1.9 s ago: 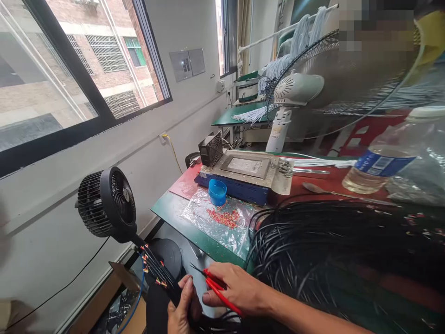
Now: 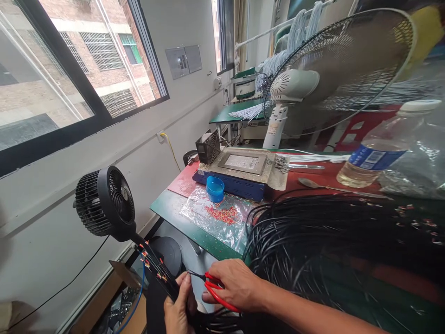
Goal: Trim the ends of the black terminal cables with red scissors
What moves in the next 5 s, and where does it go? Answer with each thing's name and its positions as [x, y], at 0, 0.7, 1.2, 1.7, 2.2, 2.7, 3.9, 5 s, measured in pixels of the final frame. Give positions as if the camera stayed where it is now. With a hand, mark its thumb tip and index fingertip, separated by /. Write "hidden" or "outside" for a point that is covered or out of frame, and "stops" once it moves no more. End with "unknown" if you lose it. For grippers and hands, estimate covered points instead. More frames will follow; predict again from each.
red-handled scissors: [210, 283] [215, 266] [215, 274] [217, 265] [218, 263] [218, 271] stops
bundle of black terminal cables: [165, 276] [172, 279] [179, 281] [184, 279] [183, 276] [188, 281] [180, 281] [181, 282]
left hand: [188, 274]/[189, 274] [195, 281]/[196, 275] [202, 281]/[209, 289] [205, 283]/[212, 298] [203, 280]/[210, 294] [210, 289]/[212, 297] [198, 284]/[203, 291] [202, 280]/[200, 277]
right hand: [205, 297]/[220, 293] [203, 276]/[219, 286] [206, 286]/[218, 293] [207, 276]/[218, 286] [207, 275]/[219, 287] [209, 289]/[227, 296] [207, 286]/[224, 293] [210, 282]/[211, 283]

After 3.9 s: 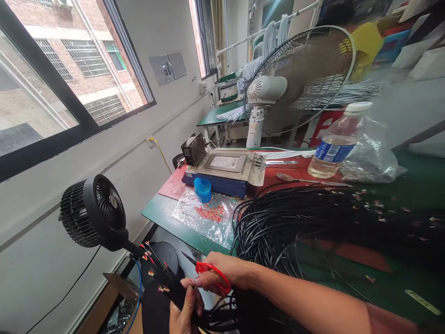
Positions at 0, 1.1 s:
left hand: [189, 284]/[194, 290] [192, 279]/[191, 277]
right hand: [194, 283]/[212, 288] [199, 280]/[200, 281]

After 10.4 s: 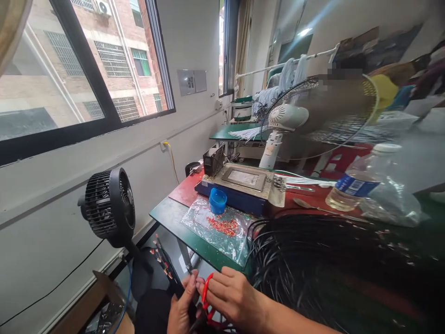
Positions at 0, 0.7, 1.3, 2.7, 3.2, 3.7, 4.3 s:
red-handled scissors: [207, 293] [216, 295] [217, 291] [219, 293] stops
bundle of black terminal cables: [172, 278] [167, 288] [167, 289] [168, 289] [168, 291] stops
left hand: [193, 276]/[194, 273] [191, 280]/[190, 278] [192, 282]/[189, 284] [192, 284]/[192, 285] unknown
right hand: [207, 298]/[205, 296] [205, 300]/[214, 317] [208, 292]/[214, 319] [208, 294]/[217, 325] [208, 298]/[216, 328] [208, 294]/[216, 327] [208, 298]/[220, 329]

